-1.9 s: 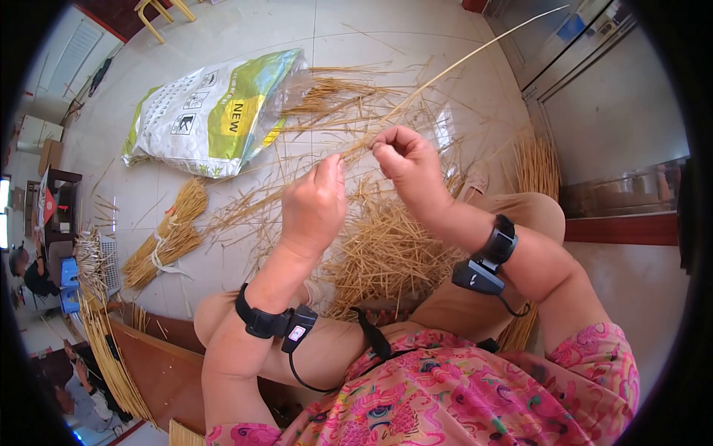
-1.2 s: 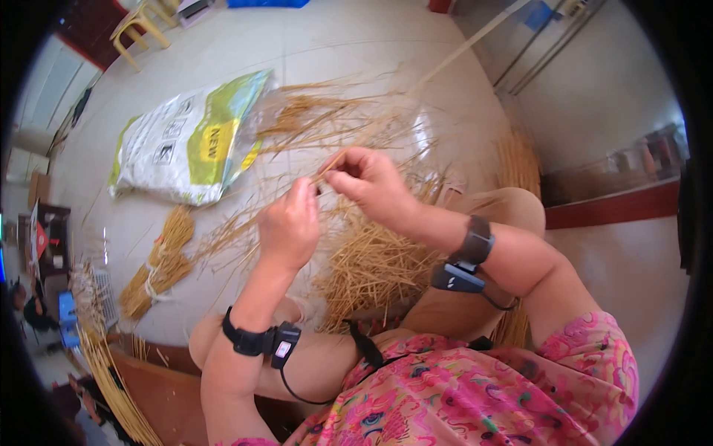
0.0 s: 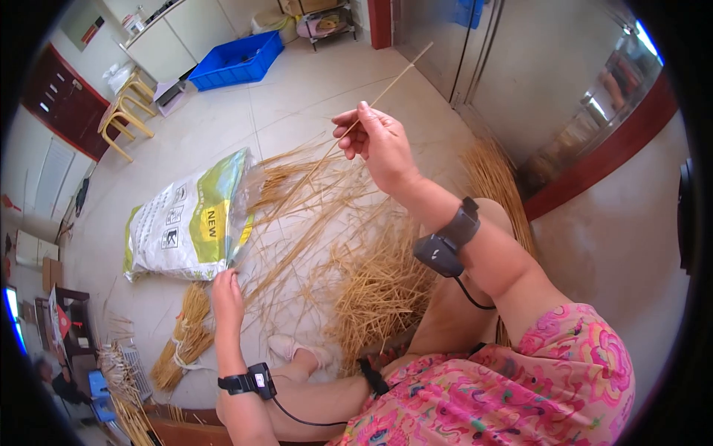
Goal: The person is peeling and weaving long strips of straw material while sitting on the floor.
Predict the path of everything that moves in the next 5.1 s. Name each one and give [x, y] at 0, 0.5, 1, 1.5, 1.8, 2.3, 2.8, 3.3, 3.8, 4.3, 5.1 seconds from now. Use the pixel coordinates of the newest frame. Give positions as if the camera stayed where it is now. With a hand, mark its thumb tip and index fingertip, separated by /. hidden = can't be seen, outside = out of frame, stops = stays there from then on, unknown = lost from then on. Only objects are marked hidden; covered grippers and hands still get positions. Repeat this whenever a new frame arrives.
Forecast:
long straw stalk: [338, 140] [300, 200] [301, 197] [308, 188] [334, 147] [319, 161] [303, 176] [595, 207] hidden hidden hidden
left hand: [238, 279]/[235, 270] [269, 246]/[264, 235] [274, 250]/[273, 242] [272, 252]/[277, 247] [256, 271]/[257, 260] [221, 272]/[227, 272] [282, 250]/[264, 220] [265, 252]/[248, 225] [266, 275]/[251, 254] [271, 298]/[261, 281] [278, 302]/[274, 299]
right hand: [364, 104]/[338, 122] [296, 191]/[276, 208] [287, 206]/[272, 219] [298, 188]/[288, 210] [329, 142]/[315, 162] [357, 108]/[346, 117] [293, 202]/[290, 206] [597, 174]/[597, 174] [553, 321]/[553, 323] [552, 342]/[555, 343] [308, 250]/[301, 244]

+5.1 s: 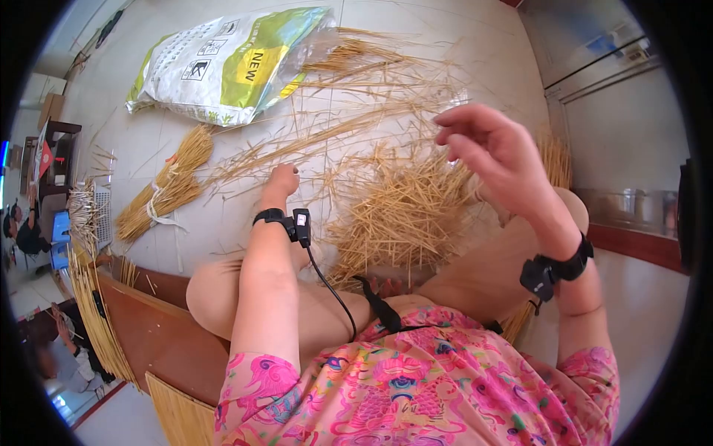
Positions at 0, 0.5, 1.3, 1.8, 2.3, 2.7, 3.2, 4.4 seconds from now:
long straw stalk with loose sheath: hidden hidden [342, 129] [358, 132] [378, 113] [382, 96] hidden [453, 90]
long thin straw stalk: hidden hidden [342, 129] [358, 135] [377, 116] [381, 100] [529, 47] [527, 59]
left hand: [297, 177]/[293, 173] [288, 156]/[286, 152] [302, 148]/[301, 145] [293, 149]/[289, 145] [317, 136]/[312, 131] [318, 130]/[315, 126] [296, 94]/[296, 94] [301, 152]/[301, 157]
right hand: [464, 139]/[451, 126] [419, 148]/[420, 138] [430, 155]/[433, 142] [436, 153]/[434, 139] [382, 121]/[379, 110] [418, 64]/[407, 79] [526, 39]/[511, 50] [526, 52]/[512, 60]

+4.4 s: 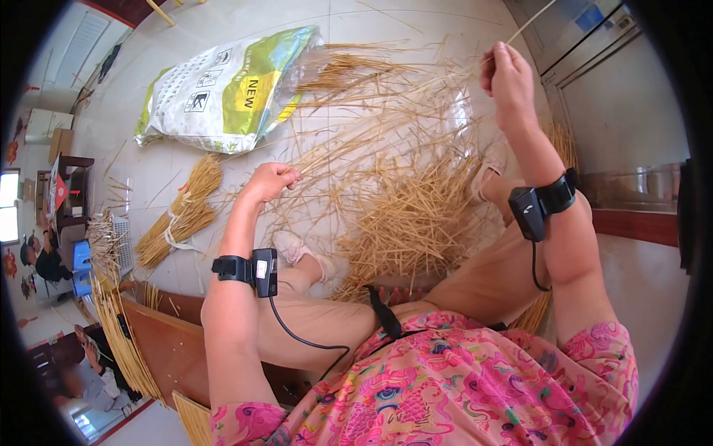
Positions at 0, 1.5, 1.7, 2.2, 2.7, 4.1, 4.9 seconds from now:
long straw stalk with loose sheath: [429, 98] [427, 66] [416, 52] [413, 66] [346, 79] [377, 77] [363, 91]
long thin straw stalk: [499, 51] [427, 63] [416, 52] [413, 63] [427, 68] [400, 93] [395, 107]
left hand: [297, 175]/[298, 180] [351, 142]/[359, 145] [357, 138]/[370, 143] [352, 165]/[360, 170] [337, 147]/[346, 149] [354, 148]/[365, 153] [356, 151]/[359, 153]
right hand: [497, 44]/[483, 56] [377, 129]/[371, 124] [381, 95]/[377, 103] [414, 54]/[407, 65] [416, 68]/[404, 76] [363, 117]/[364, 122] [364, 142]/[364, 142]

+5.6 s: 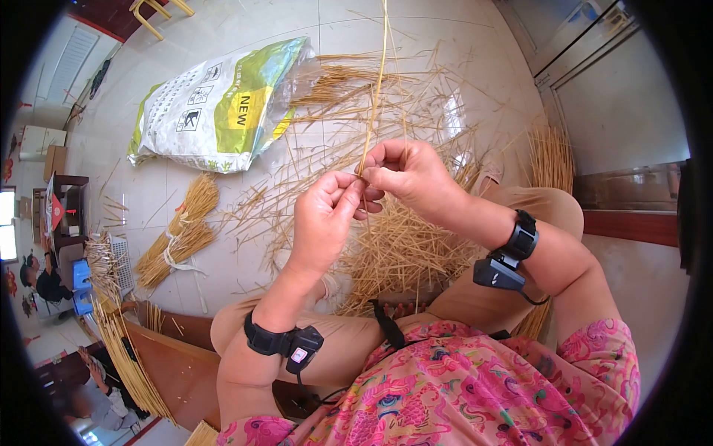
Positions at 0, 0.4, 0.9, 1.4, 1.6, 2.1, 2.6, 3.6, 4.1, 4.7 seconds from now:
long straw stalk with loose sheath: [372, 123] [378, 123] [347, 128] [355, 132] [360, 132] [365, 130] [308, 125] [407, 76] [423, 76] [382, 77]
long thin straw stalk: [404, 136] [404, 136] [405, 136] [408, 137] [407, 139] [405, 137] [403, 152] [435, 94] [484, 73] [461, 84]
left hand: [361, 184]/[366, 186] [363, 185]/[371, 189] [361, 184]/[376, 193] [357, 189]/[372, 198] [355, 191]/[371, 201] [364, 198]/[374, 205] [319, 171]/[327, 172] [370, 177]/[369, 166] [379, 193]/[383, 193] [364, 182]/[368, 181]
right hand: [369, 176]/[368, 173] [372, 177]/[372, 176] [372, 178]/[370, 177] [368, 177]/[371, 184] [368, 176]/[371, 187] [374, 169]/[376, 174] [376, 186]/[386, 192] [395, 112]/[379, 109] [441, 66]/[432, 70] [419, 90]/[411, 100]

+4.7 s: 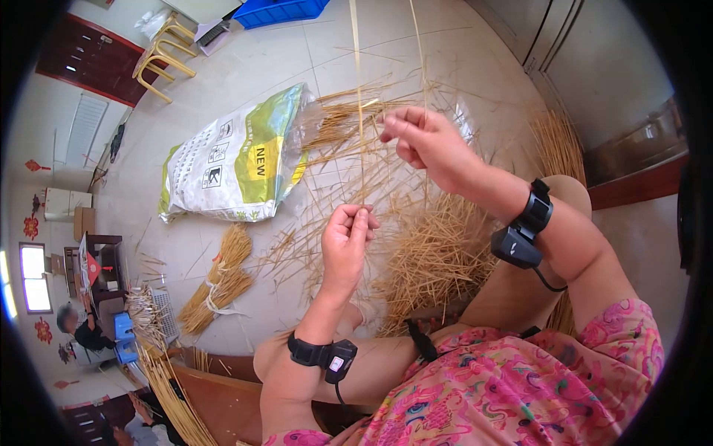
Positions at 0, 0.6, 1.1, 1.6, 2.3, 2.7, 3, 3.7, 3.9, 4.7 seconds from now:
long straw stalk with loose sheath: [361, 117] [378, 110] [381, 106] [394, 101] [370, 103] [381, 104] [376, 104] [375, 106] [384, 106] [389, 106]
long thin straw stalk: [426, 106] [394, 151] [415, 135] [410, 143] [405, 151] [402, 151] stops
left hand: [365, 212]/[369, 210] [359, 200]/[362, 196] [366, 202]/[370, 202] [372, 202]/[375, 203] stops
right hand: [389, 122]/[386, 132] [363, 185]/[357, 187] [375, 158]/[373, 164] [378, 165]/[383, 174] [371, 187]/[374, 190] [377, 191]/[377, 193] stops

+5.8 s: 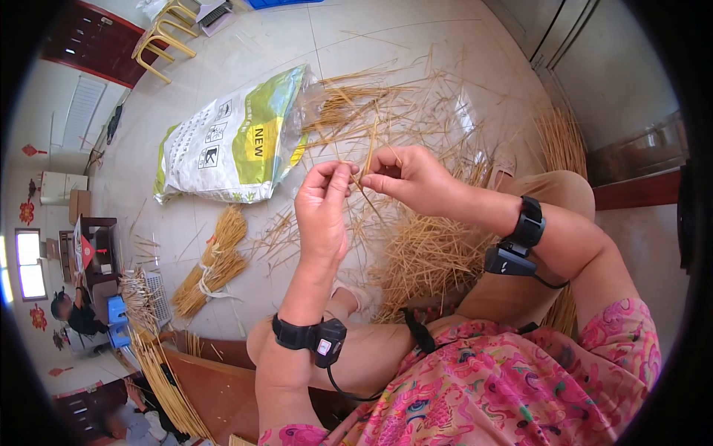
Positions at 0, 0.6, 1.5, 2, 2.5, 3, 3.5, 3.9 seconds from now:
long straw stalk with loose sheath: [301, 154] [251, 156] [368, 94] [442, 68] [428, 74] [412, 80] [426, 94] [428, 90]
long thin straw stalk: [390, 143] [378, 137] [458, 75] [464, 93] [450, 101] [439, 110] [427, 136] [424, 138]
left hand: [342, 168]/[344, 163] [296, 163]/[298, 159] [269, 170]/[270, 164] [333, 186]/[325, 168] [346, 188]/[347, 184] [349, 185]/[349, 181] [365, 182]/[360, 179] [369, 176]/[366, 174]
right hand: [366, 182]/[376, 186] [361, 167]/[371, 169] [403, 92]/[384, 76] [408, 107]/[400, 108] [394, 120]/[391, 123] [387, 133]/[382, 131] [380, 160]/[380, 160] [379, 168]/[376, 167]

